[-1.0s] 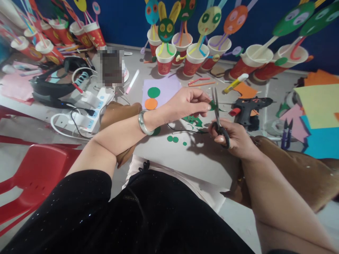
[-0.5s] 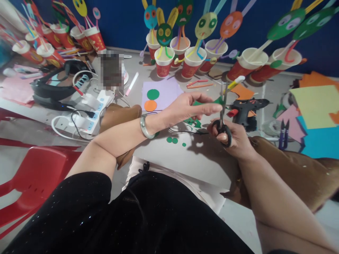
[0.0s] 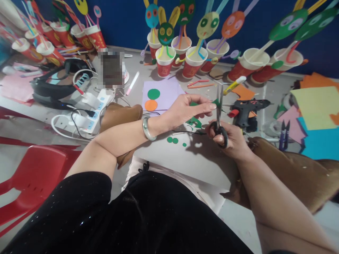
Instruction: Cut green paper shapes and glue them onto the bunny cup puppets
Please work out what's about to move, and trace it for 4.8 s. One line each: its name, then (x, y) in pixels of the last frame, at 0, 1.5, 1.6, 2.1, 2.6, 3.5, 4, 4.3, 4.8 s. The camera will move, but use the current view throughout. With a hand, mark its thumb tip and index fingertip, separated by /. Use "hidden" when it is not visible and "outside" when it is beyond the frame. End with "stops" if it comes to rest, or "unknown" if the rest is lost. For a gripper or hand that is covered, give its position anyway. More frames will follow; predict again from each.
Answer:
left hand: (230, 105)/(209, 111) (223, 108)/(208, 108) (222, 107)/(209, 107) (224, 108)/(209, 108) (223, 106)/(202, 110) (223, 109)/(201, 114) (224, 110)/(202, 114) (224, 111)/(201, 113) (222, 114)/(200, 116)

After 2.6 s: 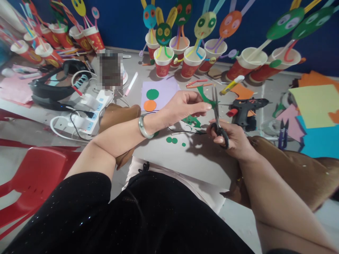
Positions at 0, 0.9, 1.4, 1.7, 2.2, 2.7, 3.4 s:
left hand: (221, 106)/(201, 110) (221, 109)/(200, 113) (221, 110)/(200, 113) (222, 111)/(199, 112) (220, 114)/(198, 116) stops

